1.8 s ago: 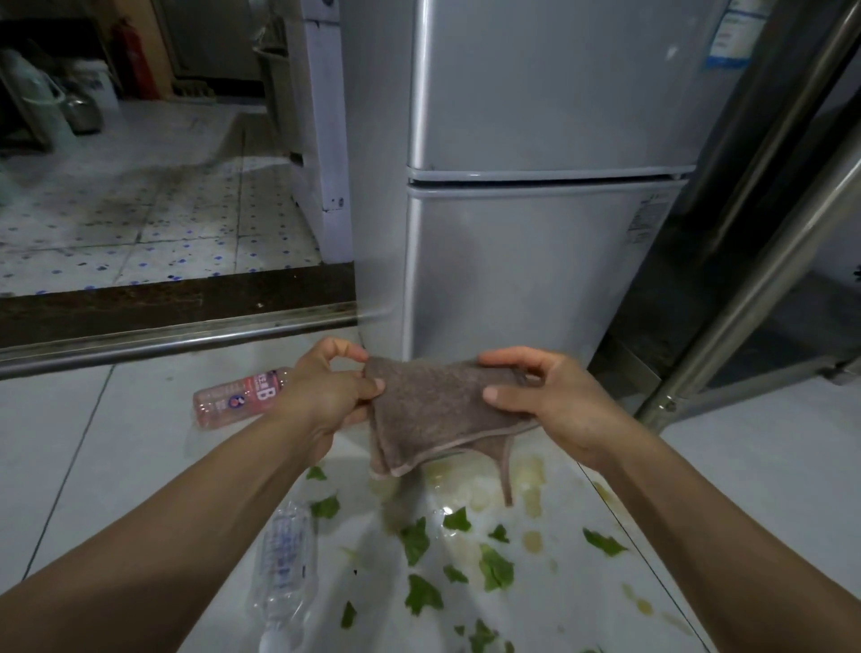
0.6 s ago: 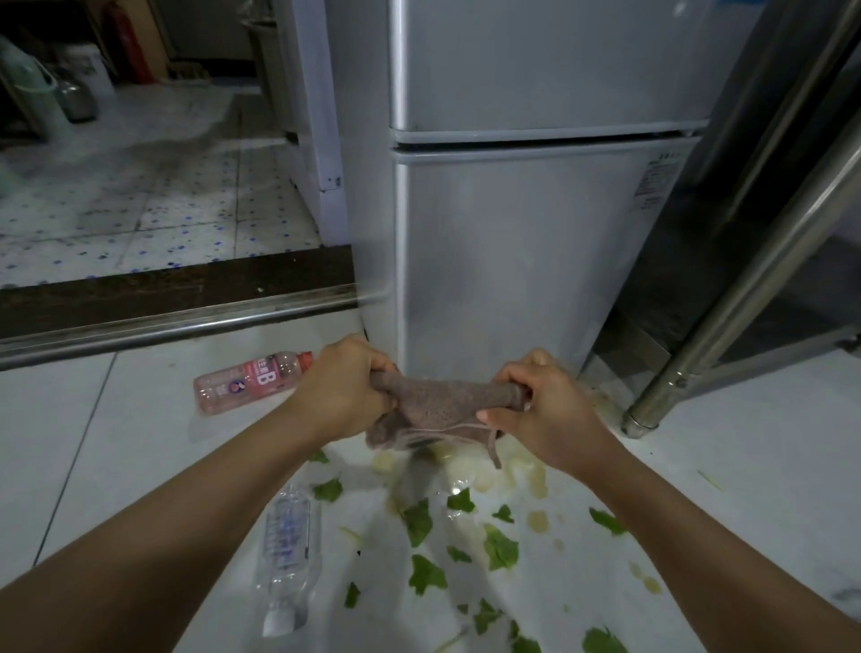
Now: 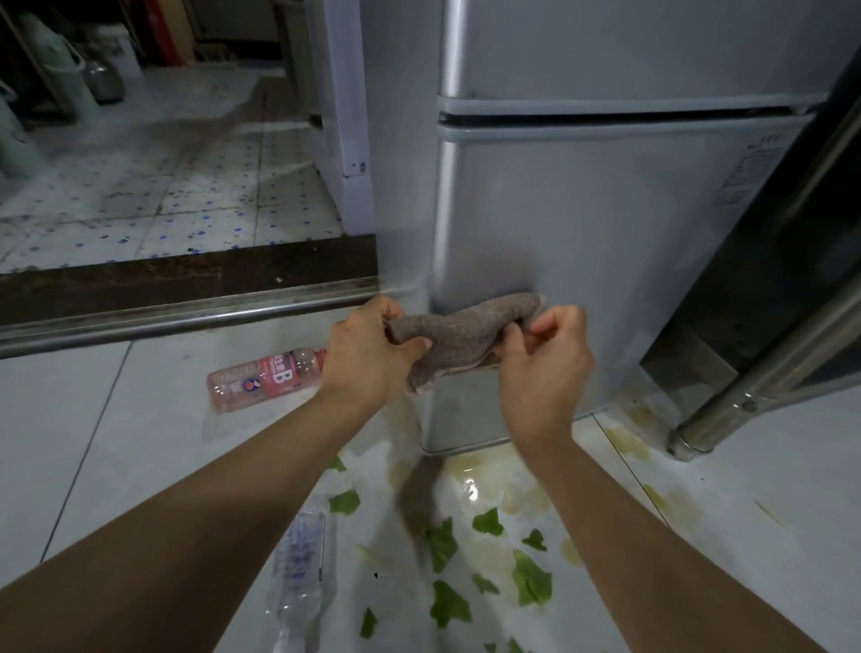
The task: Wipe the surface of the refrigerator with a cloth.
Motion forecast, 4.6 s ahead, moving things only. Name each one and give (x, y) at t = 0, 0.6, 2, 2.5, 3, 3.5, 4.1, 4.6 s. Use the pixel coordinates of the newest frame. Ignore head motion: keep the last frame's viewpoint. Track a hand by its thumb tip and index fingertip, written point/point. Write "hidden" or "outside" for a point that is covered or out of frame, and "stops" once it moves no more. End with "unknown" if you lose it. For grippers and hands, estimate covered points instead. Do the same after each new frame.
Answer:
brown cleaning cloth: (460, 337) (464, 372) (584, 349) (627, 340) (680, 295) (620, 379) (589, 405) (555, 379)
left hand: (427, 333)/(407, 329) (409, 293)/(418, 286) (446, 314)/(436, 305) (440, 316)/(435, 305) (440, 323)/(434, 310) (445, 348)/(438, 335) (446, 350)/(435, 337) (437, 371)/(431, 366)
right hand: (513, 324)/(536, 319) (420, 388)/(466, 362) (590, 342)/(618, 320) (634, 333)/(653, 317) (677, 310)/(708, 285) (635, 367)/(631, 354) (623, 395)/(604, 387) (553, 392)/(567, 370)

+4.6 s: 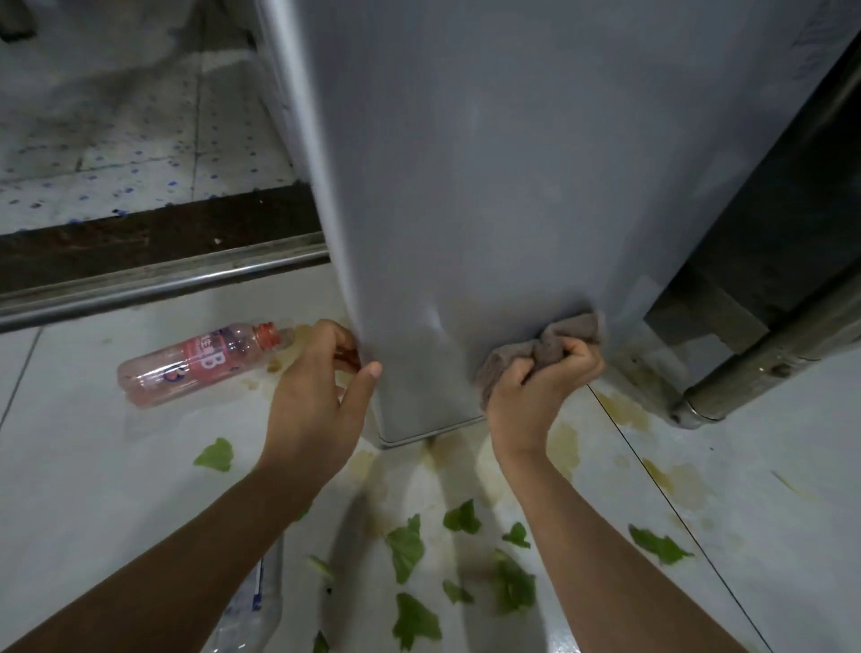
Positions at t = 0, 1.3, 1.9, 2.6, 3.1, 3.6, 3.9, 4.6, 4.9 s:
brown cleaning cloth: (535, 351) (428, 410) (386, 397) (480, 415) (519, 401) (564, 385) (589, 383) (492, 425) (421, 445)
left hand: (376, 357)/(364, 351) (350, 354)/(365, 357) (319, 357)/(334, 348) (385, 385)/(365, 376) (383, 383)/(363, 365) (384, 388)/(361, 369) stops
right hand: (533, 368)/(551, 339) (426, 421)/(441, 408) (363, 396)/(406, 389) (480, 410)/(504, 395) (526, 408)/(532, 387) (577, 382)/(593, 369) (618, 369)/(619, 357) (522, 422)/(527, 407) (455, 442)/(463, 427)

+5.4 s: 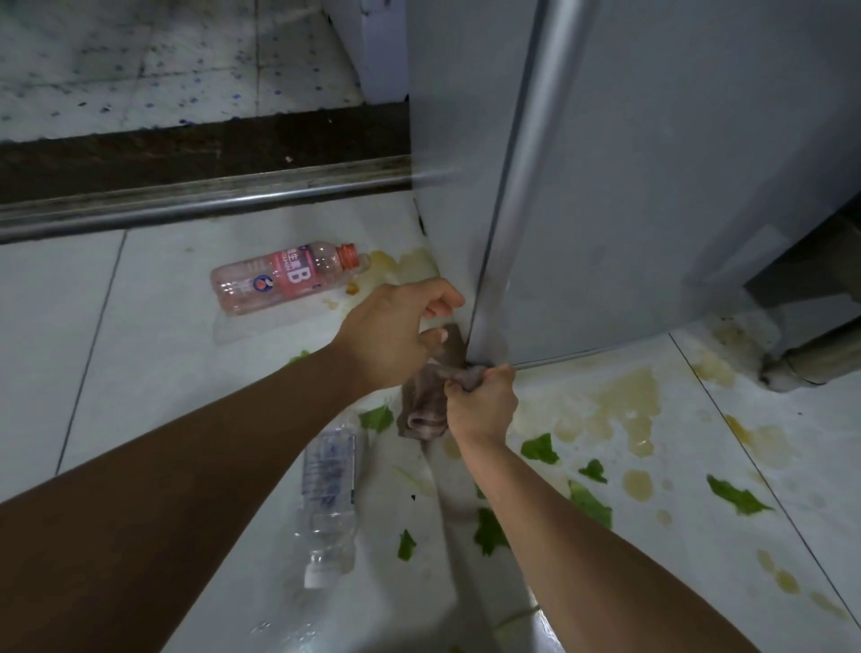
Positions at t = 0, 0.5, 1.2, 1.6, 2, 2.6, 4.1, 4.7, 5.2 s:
brown cleaning cloth: (433, 393) (520, 448) hidden hidden hidden hidden hidden hidden hidden
left hand: (441, 329)/(458, 302) (424, 391)/(432, 358) unknown
right hand: (457, 379)/(478, 375) (547, 442)/(529, 399) unknown

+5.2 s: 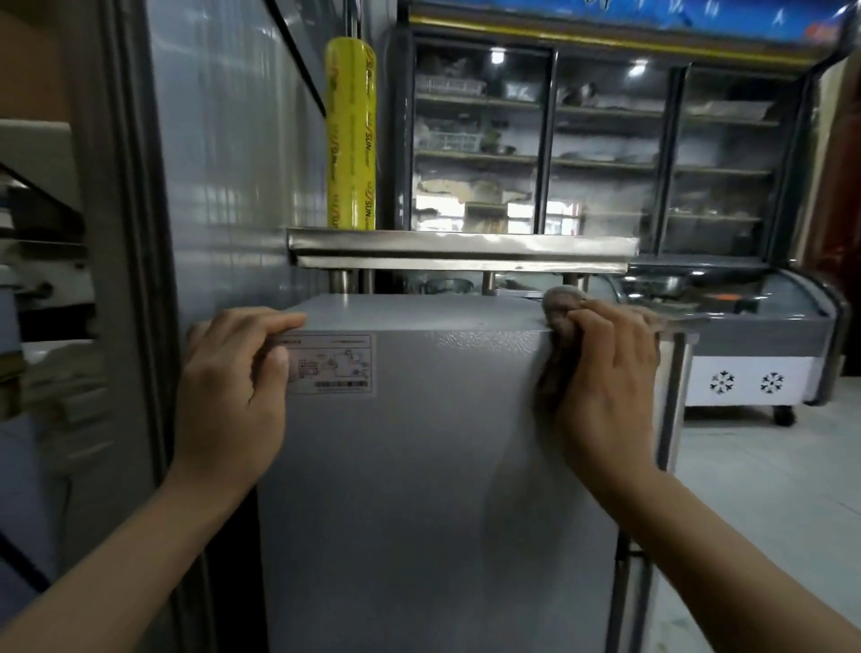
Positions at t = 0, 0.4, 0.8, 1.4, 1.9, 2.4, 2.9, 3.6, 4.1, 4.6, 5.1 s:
brown cleaning cloth: (572, 330) (372, 321) (402, 328) (299, 376) (390, 336) (437, 423) (485, 492) (639, 382) (633, 465) (589, 546) (483, 577)
left hand: (276, 347)/(296, 319) (246, 353)/(268, 310) (222, 386)/(229, 325) (170, 438)/(166, 371) (257, 462)/(243, 404) (303, 452)/(252, 412) (298, 454)/(258, 417) (293, 454)/(258, 424) (299, 503)/(255, 463) (300, 536)/(258, 495) (298, 539)/(259, 492)
right hand: (567, 333)/(566, 313) (335, 355)/(331, 323) (378, 347)/(379, 322) (281, 466)/(250, 436) (356, 402)/(331, 334) (437, 467)/(412, 410) (499, 523)/(472, 475) (619, 418)/(647, 361) (619, 499)/(644, 439) (568, 584)/(578, 532) (478, 631)/(454, 578)

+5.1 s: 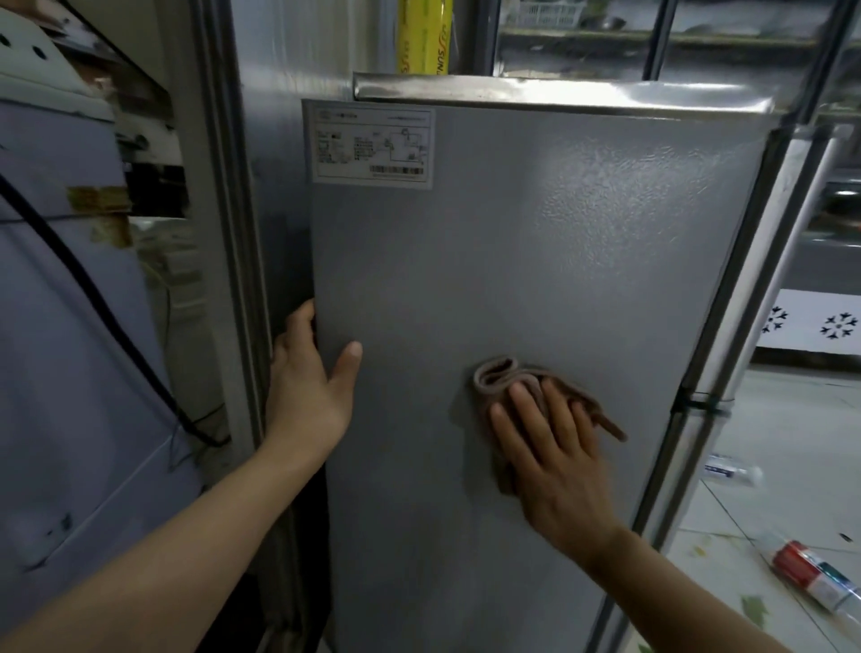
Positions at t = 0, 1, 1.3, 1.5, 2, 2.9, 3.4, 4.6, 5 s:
brown cleaning cloth: (525, 400) (388, 356) (366, 320) (356, 322) (384, 371) (501, 474) (582, 458) (604, 467) (544, 446)
left hand: (351, 341)/(318, 298) (307, 409)/(325, 377) (290, 423)/(306, 361) (278, 433)/(297, 387) (300, 434)/(309, 401) (351, 429)/(331, 417) (346, 435)/(331, 441) (347, 488)/(333, 477) (348, 488)/(334, 477)
right hand: (514, 446)/(495, 395) (387, 415)/(351, 364) (369, 371)/(327, 324) (354, 371)/(315, 329) (395, 417)/(357, 381) (508, 519)/(476, 484) (571, 488)/(549, 465) (587, 482)/(575, 472) (540, 478)/(537, 453)

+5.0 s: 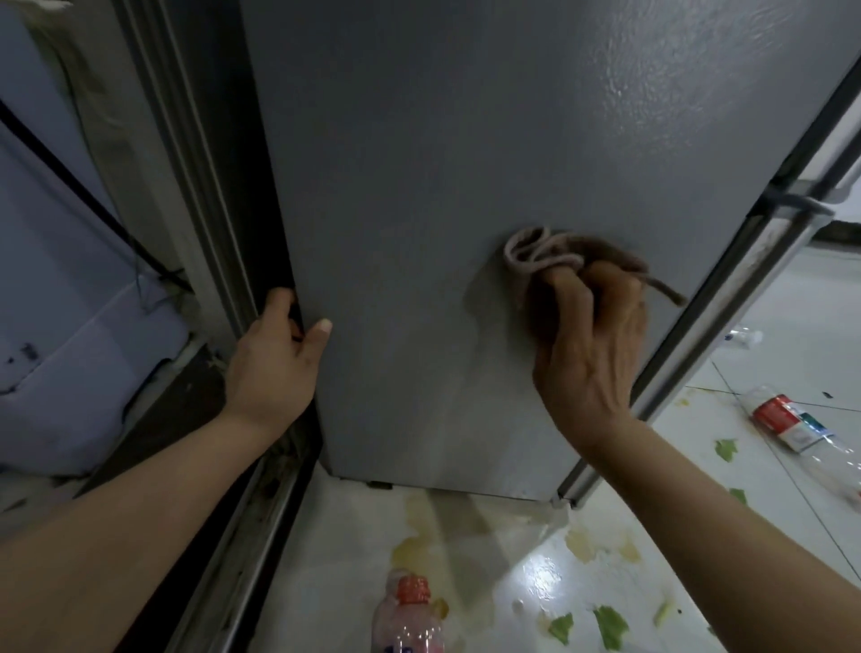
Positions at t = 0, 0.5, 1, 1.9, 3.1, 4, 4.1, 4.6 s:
brown cleaning cloth: (565, 267) (457, 298) (378, 309) (325, 379) (468, 395) (605, 392) (599, 395) (555, 416)
left hand: (327, 314)/(311, 305) (315, 322)/(312, 304) (301, 364)/(304, 316) (271, 406)/(275, 359) (345, 383)/(312, 367) (345, 386)/(310, 365) (345, 386)/(312, 365) (346, 411)/(318, 392)
right hand: (555, 305)/(556, 274) (468, 322)/(447, 292) (398, 329)/(367, 296) (335, 390)/(297, 367) (487, 420)/(461, 397) (627, 407)/(615, 387) (625, 410)/(612, 391) (560, 434)/(565, 410)

